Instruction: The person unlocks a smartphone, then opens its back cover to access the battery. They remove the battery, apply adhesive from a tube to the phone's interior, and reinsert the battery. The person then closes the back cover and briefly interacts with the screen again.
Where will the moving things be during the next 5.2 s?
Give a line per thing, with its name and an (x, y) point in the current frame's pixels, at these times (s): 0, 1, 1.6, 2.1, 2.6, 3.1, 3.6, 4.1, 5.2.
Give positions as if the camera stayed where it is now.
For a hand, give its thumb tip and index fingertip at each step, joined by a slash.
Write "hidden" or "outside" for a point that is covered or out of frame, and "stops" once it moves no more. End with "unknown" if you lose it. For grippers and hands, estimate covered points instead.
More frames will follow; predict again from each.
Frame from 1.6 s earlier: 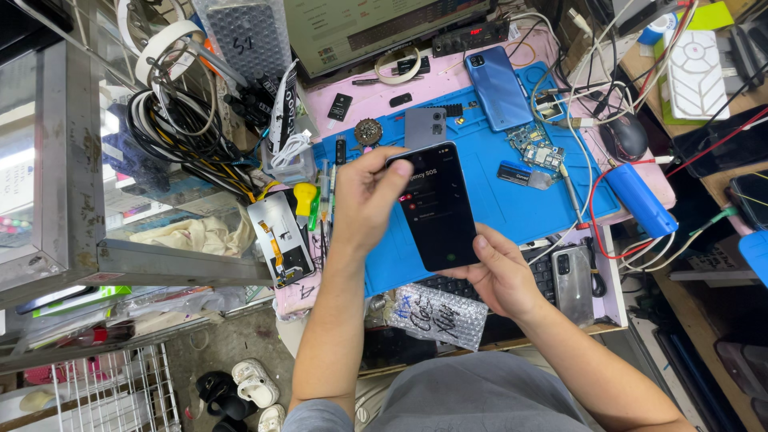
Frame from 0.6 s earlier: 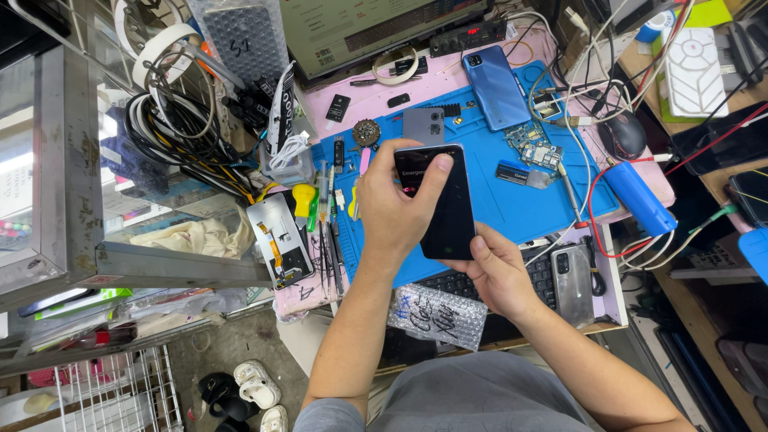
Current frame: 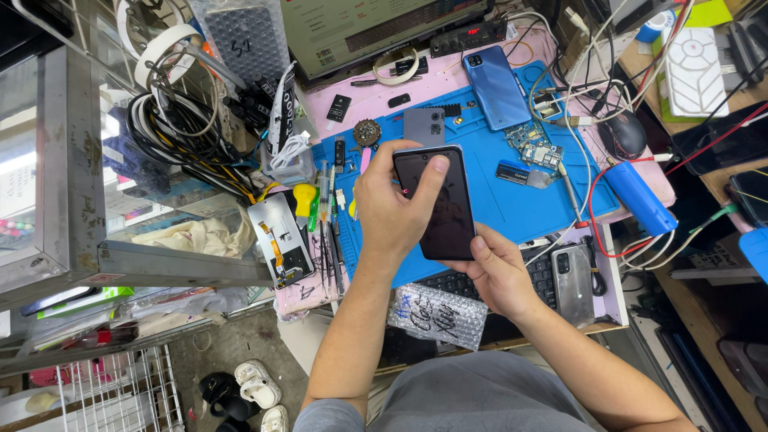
smartphone body frame: (437, 204) (440, 208) (455, 213) (454, 209) (438, 221) (425, 237) (430, 241) (425, 234) (425, 234)
silver-backed phone display panel: (438, 204) (442, 208) (459, 214) (479, 216) (520, 198) (523, 201) (532, 204) (544, 197) (550, 191)
left hand: (441, 159)/(422, 152) (394, 174)/(415, 164) (477, 265)/(471, 156) (469, 254)/(460, 176) (433, 255)/(408, 186) (412, 272)/(376, 217) (418, 280)/(369, 218) (513, 246)/(511, 168) (531, 227)/(533, 163)
right hand: (480, 238)/(452, 219) (483, 226)/(457, 216) (450, 279)/(446, 207) (466, 262)/(466, 199) (497, 244)/(497, 179) (500, 239)/(506, 187) (513, 233)/(513, 212) (522, 224)/(517, 209) outside

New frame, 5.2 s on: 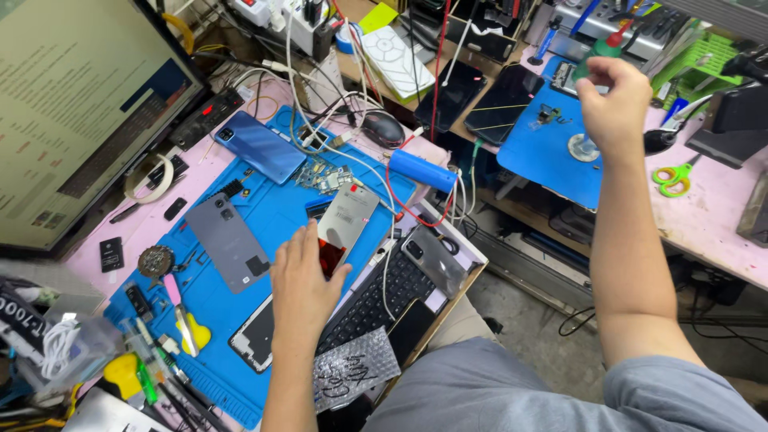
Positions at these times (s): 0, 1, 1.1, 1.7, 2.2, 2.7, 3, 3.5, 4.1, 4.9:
smartphone body frame: (262, 329) (262, 329) (262, 329) (262, 329) (262, 329) (262, 329) (262, 329) (262, 329) (262, 329) (256, 355)
silver-backed phone display panel: (343, 228) (328, 239) stops
white and black adhesive tube: (26, 318) (26, 318) (26, 318) (26, 318) (26, 318) (26, 318) outside (349, 307) (374, 342) (278, 284)
bubble wrap pouch with handwriting: (355, 366) (355, 366) (355, 366) (355, 366) (335, 388) (320, 401) (318, 394) outside stops
left hand: (349, 267)/(309, 220) outside outside outside outside outside outside (335, 368)/(316, 330) (306, 409)/(321, 426) (248, 409)/(236, 413)
right hand: (580, 81)/(586, 59) (486, 239)/(469, 210) (470, 254)/(455, 232) (414, 343)/(404, 325) (368, 398)/(333, 376) (354, 411)/(324, 380) (364, 380)/(341, 365) (344, 335)/(309, 303) (338, 391)/(318, 372) (239, 326)/(234, 313)

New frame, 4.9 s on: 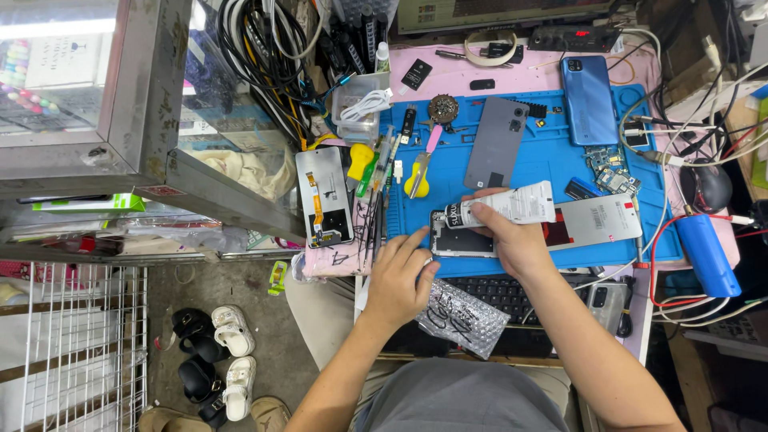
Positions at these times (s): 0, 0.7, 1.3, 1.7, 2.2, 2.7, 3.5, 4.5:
smartphone body frame: (470, 239) (471, 241) (470, 242) (471, 243) (472, 243) (473, 244) (514, 234) (514, 234)
white and black adhesive tube: (500, 208) (494, 213) (495, 211) (495, 212) (495, 214) (494, 215) (565, 222) (632, 245)
left hand: (436, 265)/(427, 258) (434, 266)/(427, 261) (435, 265)/(425, 260) (435, 265)/(426, 260) (435, 266)/(426, 259) (435, 266)/(427, 260) (443, 245)/(455, 216) (580, 251)/(590, 233)
right hand: (478, 208)/(480, 196) (471, 215)/(475, 201) (474, 212)/(475, 201) (472, 212)/(475, 201) (472, 215)/(475, 205) (472, 214)/(476, 204) (573, 227)/(549, 211) (655, 254)/(610, 218)

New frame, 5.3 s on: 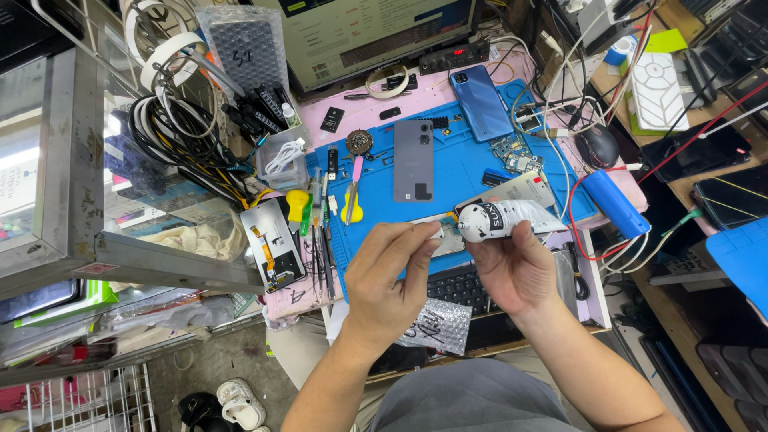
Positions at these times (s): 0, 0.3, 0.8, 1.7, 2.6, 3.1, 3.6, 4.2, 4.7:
white and black adhesive tube: (506, 220) (505, 235) (484, 274) (490, 260) (334, 182) stops
left hand: (434, 240)/(433, 222) (430, 272)/(449, 253) (422, 289)/(416, 290) (452, 304)/(442, 248) (346, 216)/(321, 192) (347, 216)/(329, 193) (288, 237)/(287, 231) (329, 285)/(324, 273) (332, 284)/(329, 278)
right hand: (525, 223)/(494, 203) (495, 247)/(480, 224) (475, 282)/(467, 263) (464, 274)/(457, 257) (522, 260)/(520, 249) (540, 221)/(540, 208) (526, 252)/(528, 243) (508, 255)/(510, 248) (506, 258)/(506, 250)

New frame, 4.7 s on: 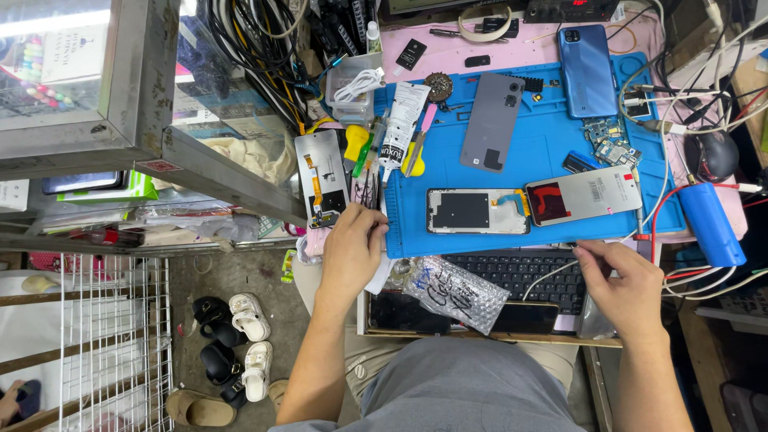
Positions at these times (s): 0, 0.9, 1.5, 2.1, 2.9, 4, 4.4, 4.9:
small blue and black stamp: (581, 162) (581, 162) (581, 162) (584, 156) (601, 218) (625, 178) (620, 179) (609, 185)
left hand: (384, 229)/(382, 222) (401, 218)/(393, 219) (426, 214)/(424, 207) (581, 169)/(596, 144) (628, 197)/(641, 191) (600, 223)/(590, 181) stops
right hand: (580, 250)/(583, 241) (590, 255)/(594, 246) (674, 260)/(679, 254) (624, 258)/(628, 248) (617, 233)/(631, 207) (638, 192)/(650, 167) (636, 193)/(647, 159) (630, 196)/(639, 165)

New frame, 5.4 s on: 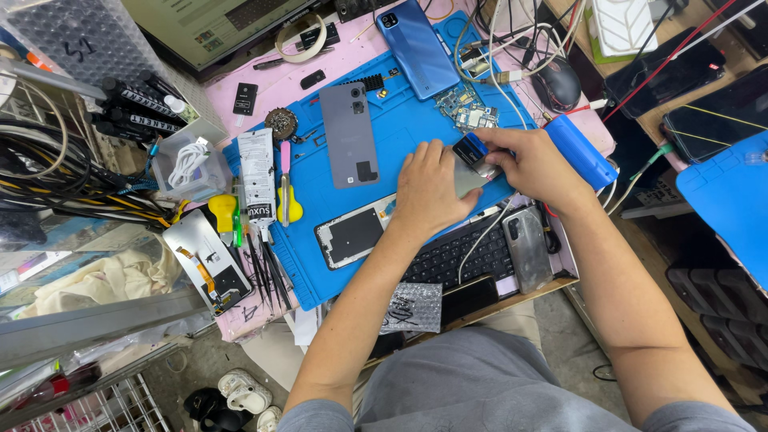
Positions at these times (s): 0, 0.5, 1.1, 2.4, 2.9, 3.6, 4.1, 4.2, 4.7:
small blue and black stamp: (473, 155) (471, 157) (471, 160) (471, 163) (547, 100) (530, 150) (521, 160) (496, 158) (475, 156)
right hand: (491, 158)/(474, 132) (487, 160)/(462, 135) (498, 161)/(470, 143) (494, 162)/(471, 148) (544, 126)/(547, 97) (528, 162)/(536, 149) (518, 174)/(522, 159) (508, 164)/(511, 148) (488, 166)/(487, 147)

